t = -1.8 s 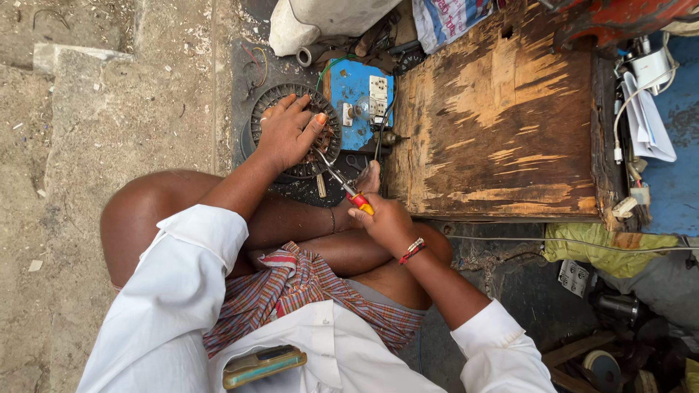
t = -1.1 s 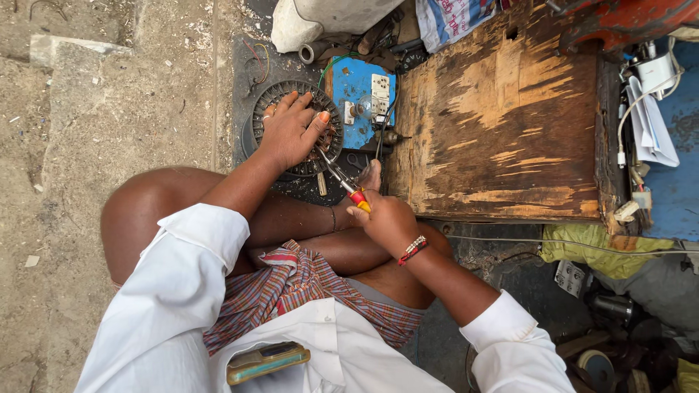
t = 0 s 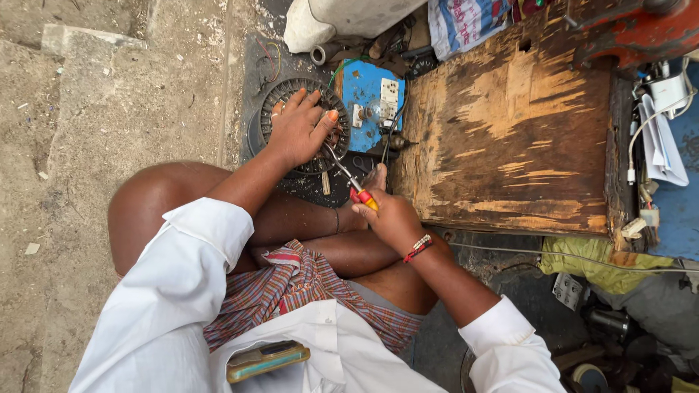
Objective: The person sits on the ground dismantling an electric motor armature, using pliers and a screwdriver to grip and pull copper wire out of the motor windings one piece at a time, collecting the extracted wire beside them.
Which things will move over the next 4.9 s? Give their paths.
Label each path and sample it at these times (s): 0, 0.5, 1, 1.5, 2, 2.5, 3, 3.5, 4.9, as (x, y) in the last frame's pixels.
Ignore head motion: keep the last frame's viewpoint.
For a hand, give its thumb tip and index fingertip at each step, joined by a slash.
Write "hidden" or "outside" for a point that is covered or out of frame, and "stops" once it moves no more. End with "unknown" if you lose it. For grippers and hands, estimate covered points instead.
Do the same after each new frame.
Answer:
red and yellow handled snips: (355, 183) (358, 179) (358, 183) (356, 182) (357, 184) (353, 184) (343, 192) (355, 181) (351, 183)
left hand: (336, 113)/(325, 117) (339, 109)/(327, 113) (338, 108)/(325, 114) (336, 108)/(326, 115) (342, 115)/(330, 104) (338, 111)/(328, 108) (336, 115)/(323, 111) (338, 109)/(325, 107) (346, 119)/(329, 86)
right hand: (354, 209)/(367, 202) (362, 204)/(377, 195) (352, 203)/(358, 198) (357, 207)/(359, 196) (362, 209)/(364, 211) (355, 204)/(361, 217) (336, 211)/(348, 210) (352, 205)/(358, 200) (348, 200)/(350, 203)

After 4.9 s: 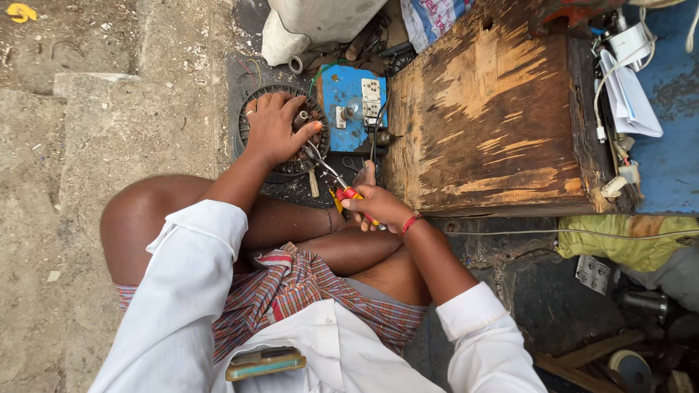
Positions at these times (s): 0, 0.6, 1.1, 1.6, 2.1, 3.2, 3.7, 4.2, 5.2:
red and yellow handled snips: (343, 184) (346, 181) (341, 186) (336, 186) (348, 181) (350, 184) (354, 180) (358, 183) (352, 185)
right hand: (342, 201)/(345, 205) (347, 201)/(363, 199) (338, 201)/(356, 201) (330, 198)/(348, 201) (348, 194)/(365, 191) (364, 211)/(350, 201) (369, 205)/(357, 198) (368, 207)/(356, 194) (366, 213)/(362, 206)

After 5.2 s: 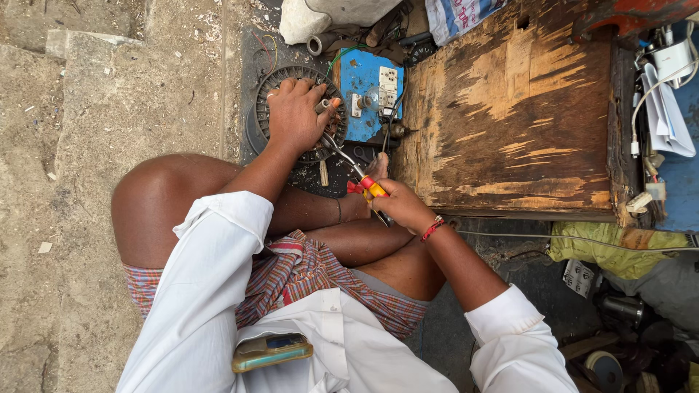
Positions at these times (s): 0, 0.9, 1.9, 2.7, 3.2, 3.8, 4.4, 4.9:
red and yellow handled snips: (359, 175) (362, 177) (346, 175) (367, 149) (369, 152) (359, 169) (359, 169) (353, 168)
right hand: (372, 205)/(368, 197) (358, 198)/(367, 195) (345, 194)/(356, 188) (381, 166)/(397, 160) (376, 173)/(395, 165) (359, 188)/(361, 174) (354, 183)/(361, 172) (345, 180)/(347, 167)

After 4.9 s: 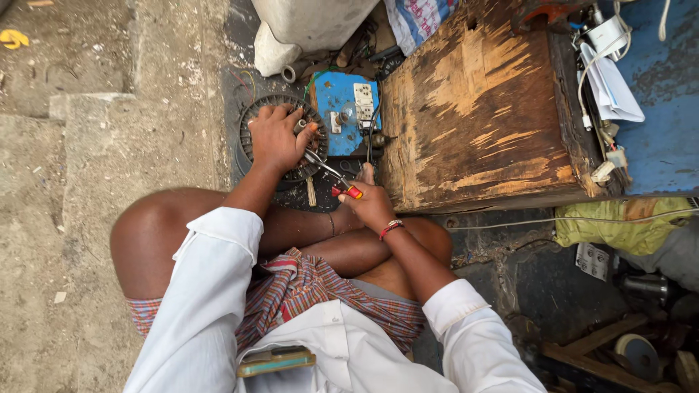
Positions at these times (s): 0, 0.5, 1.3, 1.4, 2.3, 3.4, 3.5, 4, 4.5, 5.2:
red and yellow handled snips: (342, 182) (349, 185) (342, 183) (341, 185) (337, 184) (344, 139) (354, 153) (348, 186) (343, 189) (342, 188)
right hand: (336, 195)/(336, 182) (347, 203)/(347, 199) (340, 197)/(353, 190) (336, 198)/(354, 199) (334, 200)/(352, 196) (360, 155)/(375, 140) (362, 168)/(379, 158) (356, 206)/(367, 198) (348, 208)/(367, 214) (344, 201)/(347, 204)

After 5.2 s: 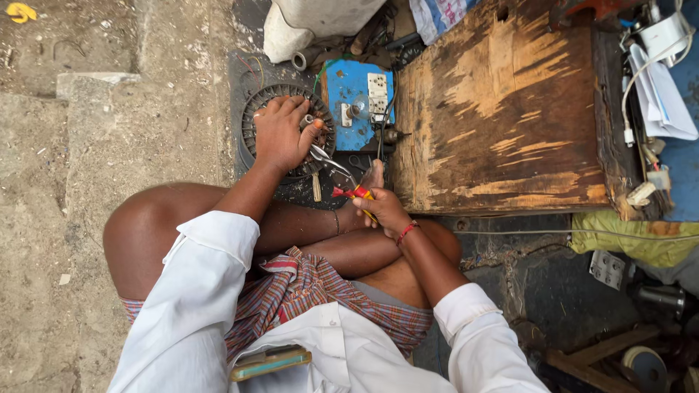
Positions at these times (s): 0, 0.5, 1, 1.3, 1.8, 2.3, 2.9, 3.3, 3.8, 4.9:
red and yellow handled snips: (351, 182) (350, 181) (349, 184) (353, 181) (339, 190) (331, 193) (340, 187) (336, 188) (344, 188) (369, 162)
left hand: (323, 119)/(308, 98) (323, 116)/(308, 94) (329, 115)/(310, 94) (327, 118)/(313, 97) (300, 108)/(310, 109) (293, 117)/(306, 119) (300, 114)/(306, 113) (298, 109)/(302, 111) (306, 109)/(305, 114) (322, 167)/(319, 98)
right hand: (352, 197)/(355, 199) (351, 202)/(366, 201) (353, 200)/(366, 199) (355, 200)/(366, 195) (341, 211)/(350, 215) (333, 218)/(353, 219) (339, 206)/(355, 207) (338, 207)/(354, 205) (344, 209)/(371, 215) (380, 184)/(396, 178)

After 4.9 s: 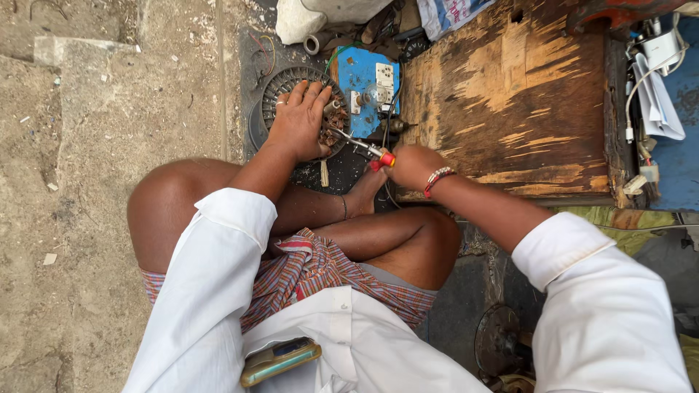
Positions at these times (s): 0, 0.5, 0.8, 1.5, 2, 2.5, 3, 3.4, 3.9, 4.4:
red and yellow handled snips: (372, 151) (353, 123) (373, 144) (365, 143) (380, 133) (362, 178) (368, 180) (376, 177) (375, 186) (349, 183)
round motor armature with copper windings: (305, 112) (303, 111) (304, 112) (301, 112) (302, 112) (291, 109) stops
left hand: (327, 152)/(328, 84) (326, 149)/(329, 82) (328, 149)/(326, 80) (323, 150)/(322, 88) (327, 155)/(323, 83) (297, 140)/(274, 91) (300, 123)/(285, 82) (308, 111)/(299, 89) (303, 116)/(313, 102) (304, 113)/(303, 91)
right hand: (382, 173)/(397, 168) (380, 121)/(386, 121) (376, 164)/(394, 157) (370, 157)/(390, 152) (388, 153)/(405, 153) (360, 197)/(359, 202) (368, 206)/(358, 189) (384, 212)/(366, 180) (387, 222)/(376, 212) (356, 206)/(346, 200)

